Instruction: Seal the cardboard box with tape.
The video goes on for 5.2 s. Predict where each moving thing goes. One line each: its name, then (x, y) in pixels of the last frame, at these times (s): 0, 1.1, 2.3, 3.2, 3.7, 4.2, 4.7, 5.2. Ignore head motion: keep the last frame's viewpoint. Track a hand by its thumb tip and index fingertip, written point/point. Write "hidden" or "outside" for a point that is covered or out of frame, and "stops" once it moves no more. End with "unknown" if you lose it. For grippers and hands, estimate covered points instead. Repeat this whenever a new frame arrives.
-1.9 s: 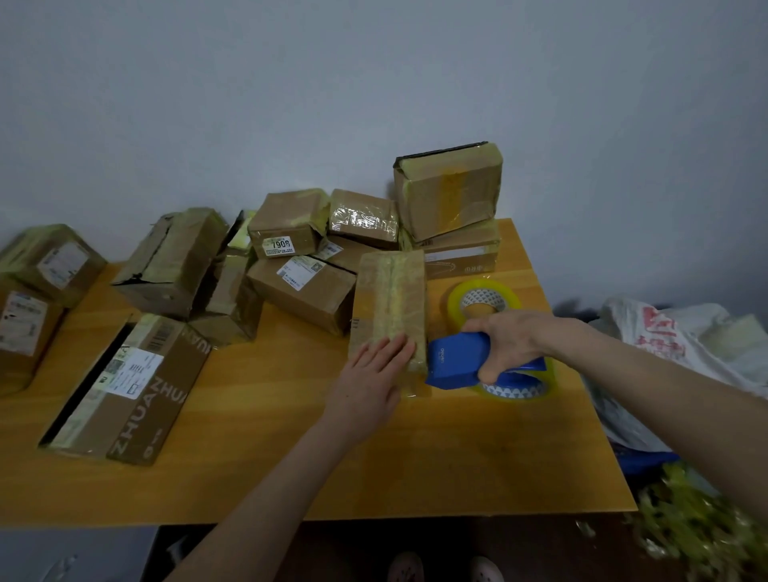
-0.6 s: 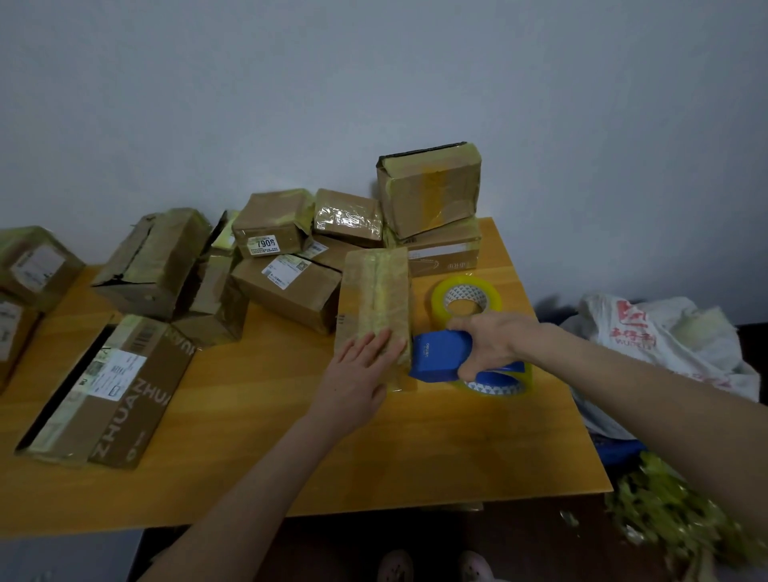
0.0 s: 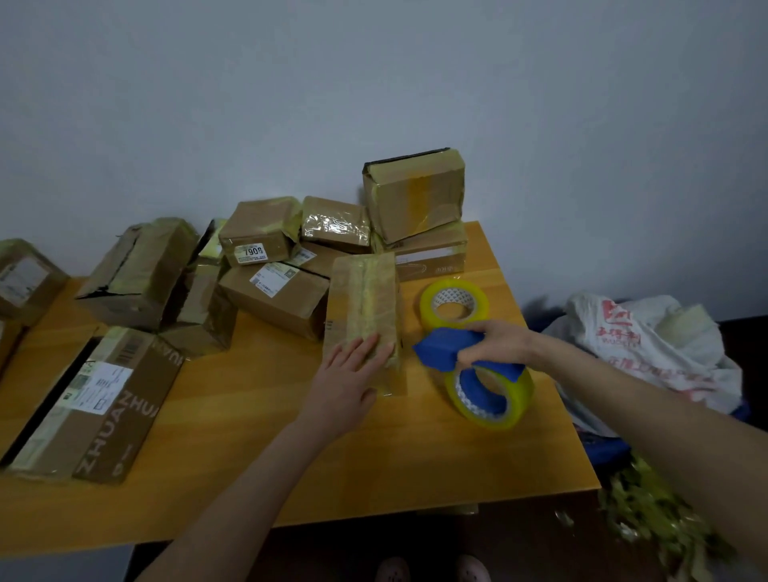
taped cardboard box with orange patch: (362, 317) (358, 319) (349, 318) (359, 383) (357, 334) (358, 328) (352, 341) (352, 341)
blue tape dispenser with tape roll: (478, 373) (460, 396) (460, 396) (460, 396) (459, 394) (461, 387) (433, 295) (396, 300)
left hand: (375, 381)/(390, 337) (340, 358)/(322, 330) (361, 359)/(310, 313) (341, 379)/(314, 338) (394, 389)/(388, 334) (372, 383)/(386, 335) (351, 257)/(378, 293) (338, 299)/(350, 302)
right hand: (457, 367)/(453, 350) (381, 349)/(396, 329) (374, 348)/(371, 353) (389, 398)/(393, 375) (448, 346)/(468, 322) (470, 388)/(483, 376) (452, 314)/(438, 270) (424, 311)/(400, 270)

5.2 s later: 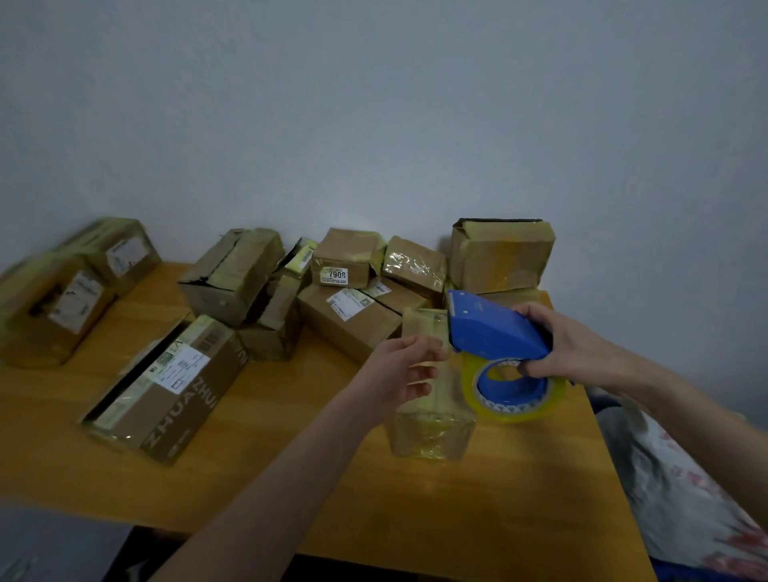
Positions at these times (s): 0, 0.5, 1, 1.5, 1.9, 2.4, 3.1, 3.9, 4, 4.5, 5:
taped cardboard box with orange patch: (432, 390) (432, 390) (432, 390) (432, 390) (432, 390) (444, 371) stops
blue tape dispenser with tape roll: (504, 356) (497, 365) (558, 402) (552, 418) (529, 428) (533, 429) (570, 437) (539, 438) (543, 438) (544, 454) (504, 459)
left hand: (437, 341)/(447, 347) (426, 351)/(428, 357) (370, 383)/(372, 391) (382, 399)/(384, 408) (389, 397)/(384, 404) (454, 433)/(467, 386) (440, 437)/(463, 393) (440, 441)/(468, 397) (440, 443)/(468, 399) (441, 440)/(469, 395) (463, 437)/(462, 388)
right hand: (516, 372)/(502, 327) (503, 397)/(478, 334) (572, 428)/(530, 365) (565, 438)/(528, 386) (544, 454)/(509, 405) (529, 459)/(515, 403) (579, 459)/(543, 388) (524, 446)/(493, 398) (529, 447)/(494, 398) (528, 442)/(526, 411) (507, 439)/(498, 434)

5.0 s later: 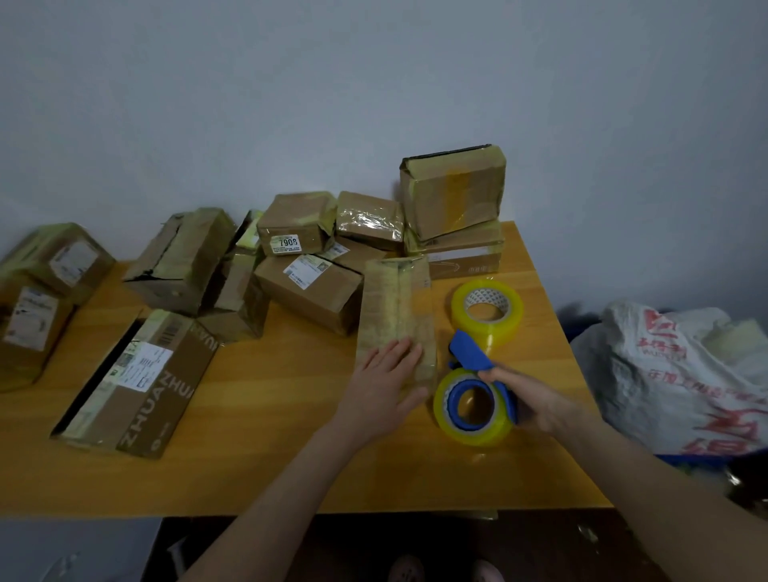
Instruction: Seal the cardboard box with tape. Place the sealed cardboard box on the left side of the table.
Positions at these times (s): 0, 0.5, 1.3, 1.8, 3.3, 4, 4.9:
taped cardboard box with orange patch: (396, 322) (398, 325) (400, 325) (401, 323) (405, 323) (362, 244) (73, 206)
blue tape dispenser with tape roll: (474, 395) (487, 387) stops
left hand: (425, 383)/(420, 335) (360, 355)/(364, 341) (380, 369)/(357, 352) (365, 367)/(355, 352) (364, 324)/(359, 319) (303, 241)/(313, 235) outside
right hand: (474, 376)/(468, 372) (421, 347)/(425, 359) (406, 365)/(438, 323) (412, 361)/(420, 324) (403, 326)/(426, 326) (346, 195)/(358, 179) (9, 197)/(35, 173)

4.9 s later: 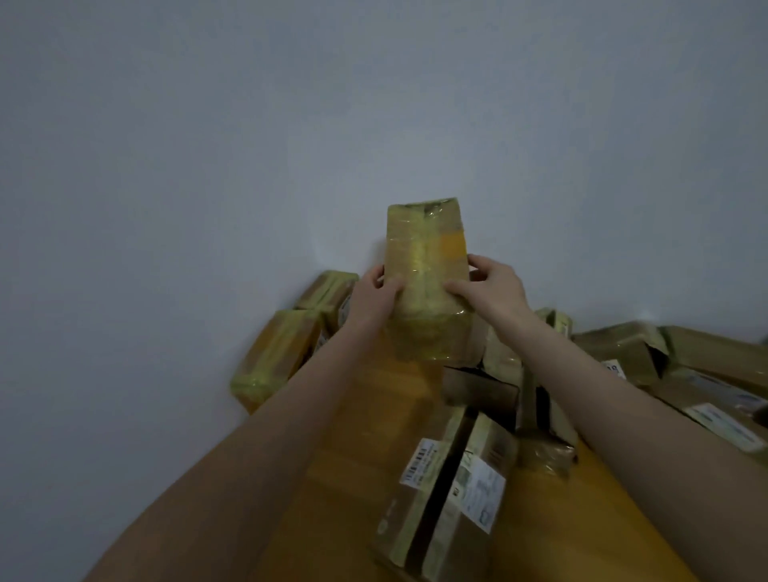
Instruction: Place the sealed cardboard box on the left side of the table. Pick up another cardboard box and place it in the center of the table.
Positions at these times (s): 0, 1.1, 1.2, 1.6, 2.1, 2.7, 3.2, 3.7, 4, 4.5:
taped cardboard box with orange patch: (428, 280) (361, 314) (352, 316) (358, 322) stops
ZHUAN printed cardboard box: (448, 492) (448, 492) (448, 492) (448, 492) (553, 554) (736, 577) outside outside outside outside
small narrow open cardboard box: (547, 426) (547, 426) (547, 426) (547, 426) (547, 426) (547, 426) (547, 426) (547, 426) (585, 445) (558, 421)
left hand: (402, 276)/(398, 266) (354, 302)/(356, 287) (370, 305)/(374, 292) (429, 359)/(416, 344) (519, 494)/(463, 506) (662, 528)/(619, 526) outside/(636, 527) outside/(753, 571) (662, 510)/(639, 461) (572, 452)/(572, 409)
right hand: (442, 277)/(454, 254) (366, 317)/(382, 309) (385, 311)/(393, 304) (471, 341)/(470, 337) (588, 519)/(598, 478) outside outside outside outside outside

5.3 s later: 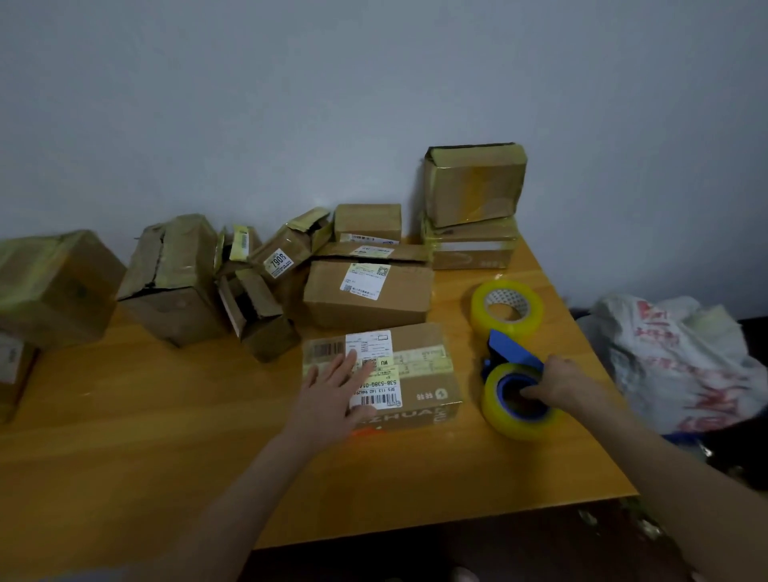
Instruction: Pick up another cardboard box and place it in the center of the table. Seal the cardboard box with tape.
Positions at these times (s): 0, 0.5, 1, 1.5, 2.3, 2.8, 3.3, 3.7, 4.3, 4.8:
blue tape dispenser with tape roll: (517, 388) (516, 383) (397, 325) (403, 333) (382, 330) (400, 335) (391, 351) (386, 351) (386, 352) (493, 356)
ZHUAN printed cardboard box: (382, 377) (384, 381) (378, 391) (373, 395) (373, 395) (373, 395) (373, 395) (373, 395) (383, 392) (384, 384)
left hand: (374, 400)/(368, 354) (375, 413)/(370, 357) (363, 405)/(360, 360) (342, 321)/(356, 335) (320, 334)/(324, 334) (278, 357)/(283, 369) (284, 373)/(288, 383) (300, 395)/(278, 396) (362, 426)/(335, 361) (363, 429)/(348, 358)
right hand: (519, 392)/(545, 386) (532, 385)/(536, 366) (403, 352)/(397, 318) (415, 364)/(410, 329) (395, 351)/(379, 312) (410, 349)/(389, 308) (394, 362)/(376, 322) (390, 362)/(374, 322) (389, 367)/(364, 327) (505, 371)/(471, 336)

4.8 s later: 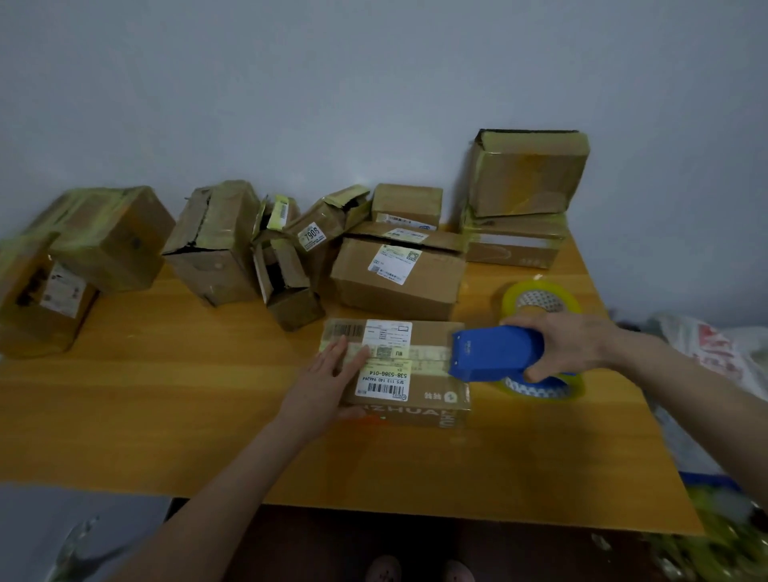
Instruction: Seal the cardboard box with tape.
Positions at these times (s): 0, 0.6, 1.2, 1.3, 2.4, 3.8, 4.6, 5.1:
blue tape dispenser with tape roll: (514, 360) (518, 364) (547, 378) (534, 380) (529, 392) (528, 382) (524, 389) (498, 384)
ZHUAN printed cardboard box: (394, 371) (394, 365) (395, 361) (396, 361) (387, 363) (378, 366) (375, 354) (382, 360)
left hand: (370, 410)/(363, 339) (455, 416)/(437, 342) (445, 418)/(443, 347) (446, 419)/(452, 353) (450, 365)/(441, 328) (369, 374)/(359, 354) (394, 423)/(389, 353) (382, 420)/(390, 362)
right hand: (524, 378)/(494, 335) (525, 391)/(500, 343) (543, 396)/(517, 350) (525, 395)/(503, 350) (520, 372)/(524, 362) (403, 385)/(427, 372) (537, 387)/(553, 389) (519, 392)/(529, 375)

